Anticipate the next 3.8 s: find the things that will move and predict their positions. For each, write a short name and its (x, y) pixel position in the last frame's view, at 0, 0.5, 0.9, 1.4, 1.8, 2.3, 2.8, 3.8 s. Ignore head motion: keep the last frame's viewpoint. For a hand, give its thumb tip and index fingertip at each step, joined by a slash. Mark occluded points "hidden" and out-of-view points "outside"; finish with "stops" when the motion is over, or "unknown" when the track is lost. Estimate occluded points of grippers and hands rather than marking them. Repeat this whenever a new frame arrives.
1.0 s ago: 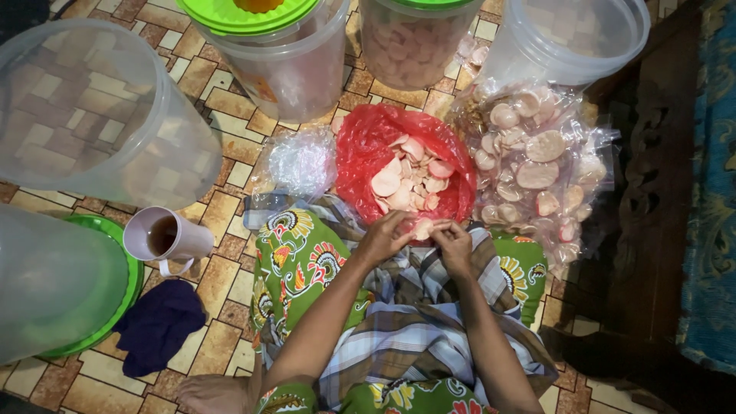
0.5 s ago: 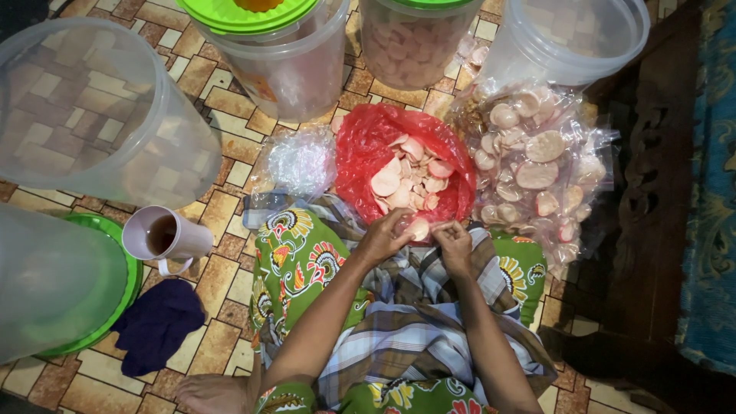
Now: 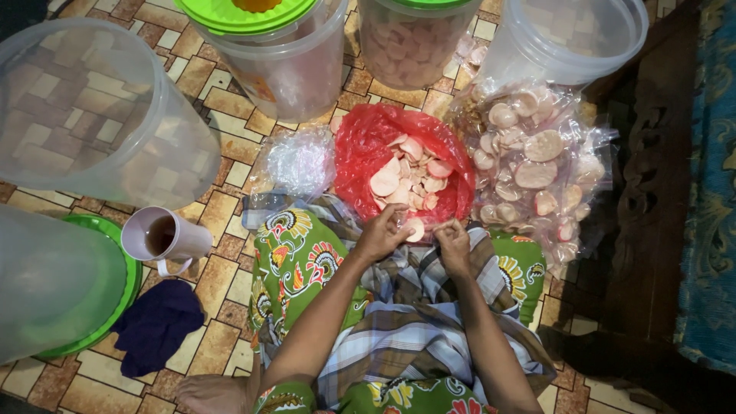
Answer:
small clear plastic bag with round crackers: (414, 229) (411, 228) (408, 229) (408, 228) (409, 227) (400, 248) (400, 245) (403, 252)
left hand: (411, 233)/(407, 206) (405, 220)/(402, 203) (391, 215)/(392, 203) (394, 216)/(391, 204) (395, 217)/(389, 203) (402, 231)/(404, 214) (404, 230)/(403, 211) (403, 239)/(404, 236)
right hand: (428, 227)/(431, 224) (428, 227)/(438, 217) (427, 228)/(436, 214) (427, 227)/(436, 215) (429, 226)/(437, 214) (413, 242)/(417, 218) (412, 237)/(418, 219) (412, 240)/(413, 234)

